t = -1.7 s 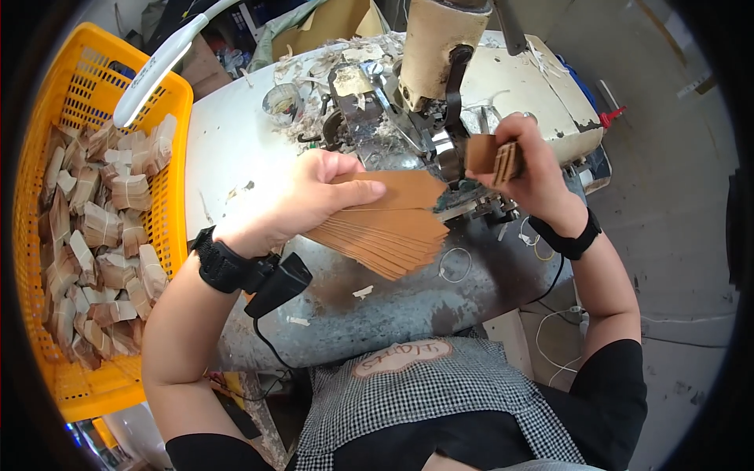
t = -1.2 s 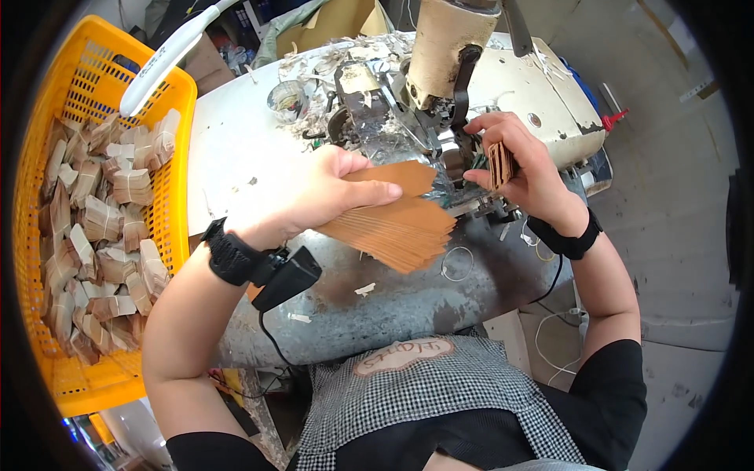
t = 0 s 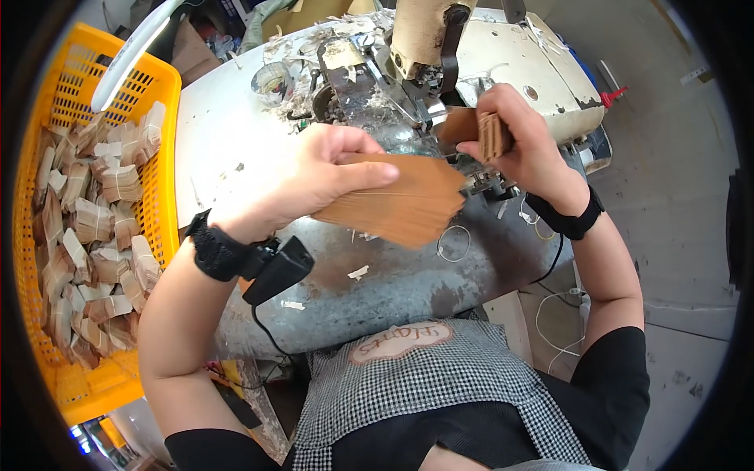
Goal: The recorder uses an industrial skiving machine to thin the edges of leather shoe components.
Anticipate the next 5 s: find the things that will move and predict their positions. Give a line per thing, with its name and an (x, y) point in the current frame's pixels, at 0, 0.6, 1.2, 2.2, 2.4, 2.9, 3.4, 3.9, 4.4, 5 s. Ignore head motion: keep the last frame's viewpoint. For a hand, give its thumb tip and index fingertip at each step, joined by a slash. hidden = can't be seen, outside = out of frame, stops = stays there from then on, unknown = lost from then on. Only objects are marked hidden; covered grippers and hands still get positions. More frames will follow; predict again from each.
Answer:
fanned bunch of brown leather pieces: (398, 198) (381, 190) (406, 195) (394, 191) (371, 190) (369, 184) (380, 166) (378, 154) hidden hidden
stack of brown leather pieces: (490, 134) (507, 130) (481, 140) (493, 136) (502, 133) (502, 133) (498, 137) (501, 140) (536, 164) (423, 257)
left hand: (396, 168)/(383, 174) (383, 154)/(372, 165) (400, 163)/(383, 170) (397, 154)/(378, 169) (378, 154)/(362, 171) (383, 155)/(370, 165) (391, 148)/(369, 153) (375, 140)/(367, 135) (476, 269)/(464, 177) (392, 282)/(407, 244)
right hand: (468, 152)/(481, 114) (467, 154)/(494, 100) (472, 151)/(474, 110) (479, 150)/(482, 113) (475, 146)/(490, 105) (478, 150)/(487, 106) (482, 154)/(486, 110) (488, 154)/(487, 112) (489, 166)/(514, 122) (442, 271)/(454, 210)

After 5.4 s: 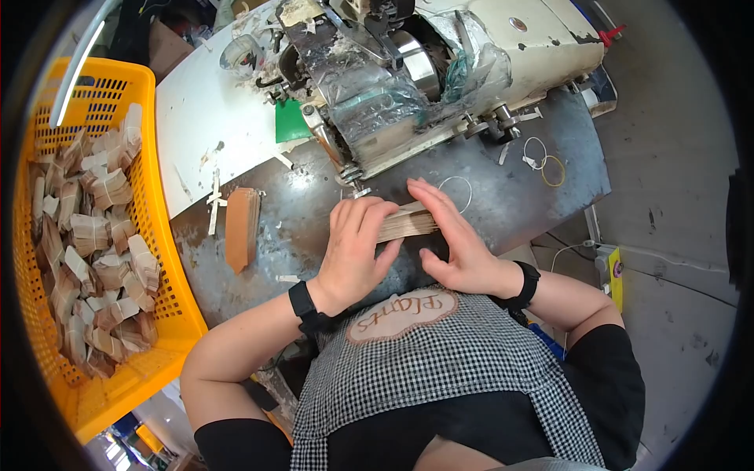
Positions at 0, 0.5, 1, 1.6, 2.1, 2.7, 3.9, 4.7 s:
fanned bunch of brown leather pieces: hidden hidden (358, 136) (380, 132) (376, 124) (385, 139) (354, 145) (381, 133)
stack of brown leather pieces: (405, 221) (416, 191) (435, 142) (453, 94) (455, 110) (455, 90) (496, 96) (453, 93)
left hand: (390, 243)/(394, 207) (416, 206)/(409, 165) (343, 95)/(336, 105) (364, 98)/(353, 111) (356, 87)/(347, 102) (363, 101)/(354, 116) (347, 107)/(341, 121) (372, 104)/(360, 115)
right hand: (426, 249)/(413, 186) (424, 176)/(430, 136) (476, 97)/(470, 53) (450, 88)/(447, 66) (458, 94)/(453, 72) (463, 84)/(452, 57) (473, 97)/(484, 71) (462, 82)/(456, 56)

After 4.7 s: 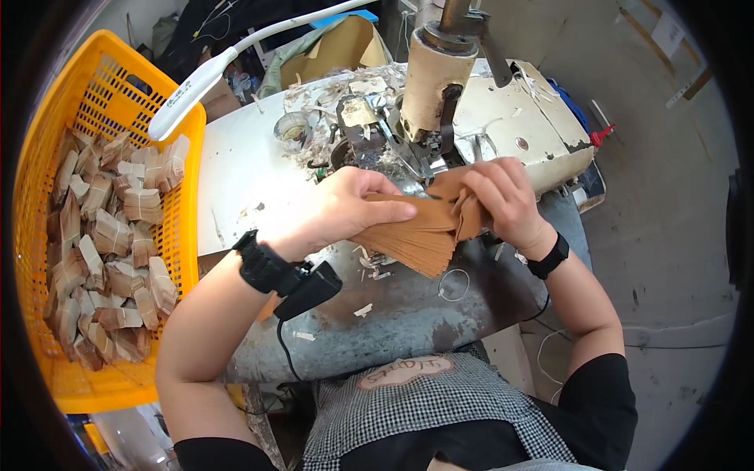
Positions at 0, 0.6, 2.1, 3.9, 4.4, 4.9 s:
fanned bunch of brown leather pieces: (410, 232) (391, 234) (388, 239) stops
stack of brown leather pieces: (467, 205) (494, 204) (496, 215) (497, 225) (468, 193) (490, 166)
right hand: (474, 196)/(473, 177) (484, 188)/(490, 176) (483, 194)/(494, 185) (483, 206)/(496, 191) (450, 202)/(457, 192) (464, 179)/(476, 156)

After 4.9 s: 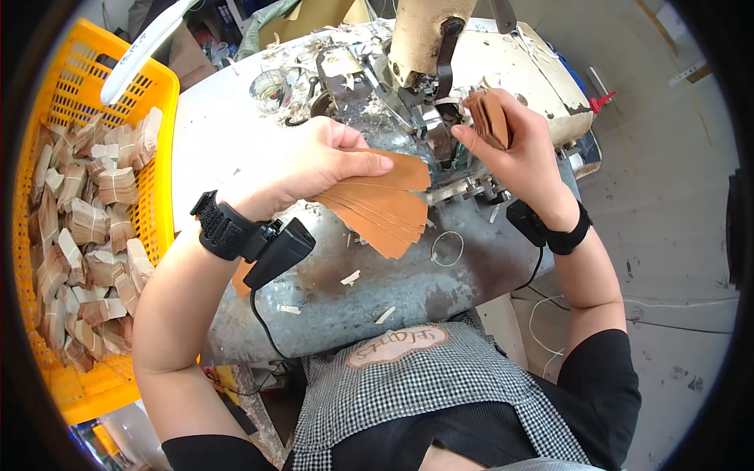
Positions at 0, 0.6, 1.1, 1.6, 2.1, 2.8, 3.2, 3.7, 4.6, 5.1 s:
fanned bunch of brown leather pieces: (379, 200) (389, 197) (390, 194) (386, 185) (391, 173) (415, 150) hidden hidden hidden hidden
stack of brown leather pieces: (489, 120) (485, 148) (482, 148) (486, 144) (483, 148) (464, 155) (552, 168) (523, 195) (526, 181) (472, 76)
thin pale leather trimming: hidden hidden hidden hidden hidden hidden hidden hidden (463, 225) (411, 254)
left hand: (392, 167)/(372, 175) (386, 169)/(375, 168) (393, 165)/(373, 172) (387, 157)/(371, 166) (391, 151)/(375, 151) (398, 140)/(385, 136) (520, 226)/(506, 187) (523, 215)/(510, 194) (448, 215)/(449, 211) (341, 307)/(344, 290)
right hand: (460, 132)/(472, 108) (465, 164)/(472, 126) (478, 160)/(473, 122) (481, 161)/(479, 120) (480, 156)/(478, 122) (470, 157)/(462, 125) (559, 167)/(526, 121) (533, 174)/(500, 158) (537, 167)/(517, 153) (478, 89)/(478, 79)

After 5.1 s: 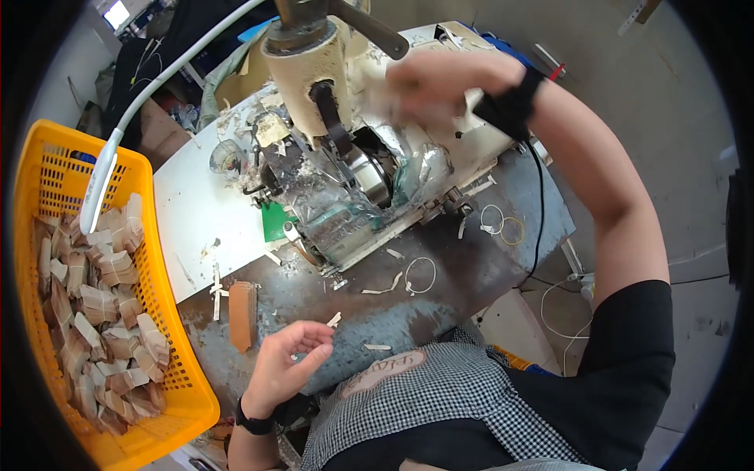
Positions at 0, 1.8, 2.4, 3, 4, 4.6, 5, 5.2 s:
left hand: (327, 351)/(328, 335) (247, 234)/(254, 236) (341, 201)/(348, 190) (364, 211)/(357, 206) (319, 216)/(316, 214) (298, 210)/(306, 206) (338, 229)/(353, 221) (346, 233)/(363, 232)
right hand: (414, 113)/(414, 101) (427, 110)/(429, 113) (444, 114)/(442, 110) (469, 109)/(464, 105) (452, 127)/(456, 123) (442, 133)/(440, 122) (425, 137)/(427, 137) (423, 149)/(426, 144)

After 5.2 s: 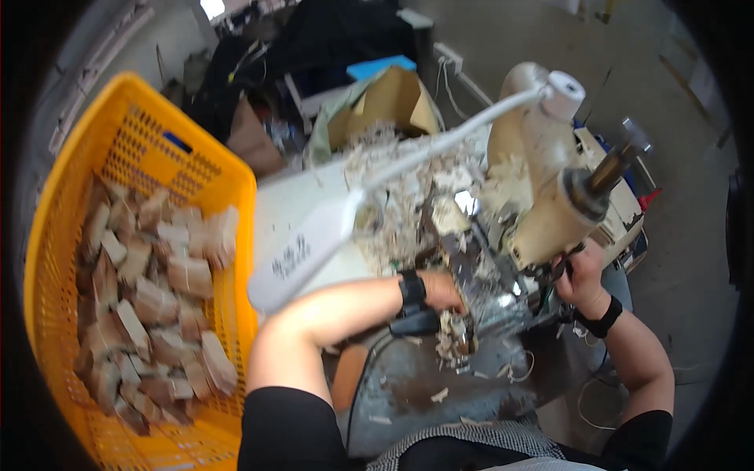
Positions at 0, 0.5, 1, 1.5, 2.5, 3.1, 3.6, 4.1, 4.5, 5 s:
left hand: (450, 306)/(465, 308) (436, 308)/(435, 303) (451, 308)/(455, 302) (466, 302)/(475, 294) (425, 298)/(452, 280) (411, 298)/(430, 290) (437, 311)/(445, 308) (440, 316)/(454, 311) (403, 231)/(406, 225) (346, 190)/(336, 194)
right hand: (560, 259)/(564, 256) (555, 259)/(564, 263) (555, 260)/(565, 263) (553, 260)/(562, 262) (548, 255)/(558, 256) (550, 255)/(561, 259) (553, 257)/(563, 260) (551, 256)/(561, 259) (555, 255)/(564, 259) (677, 193)/(682, 196)

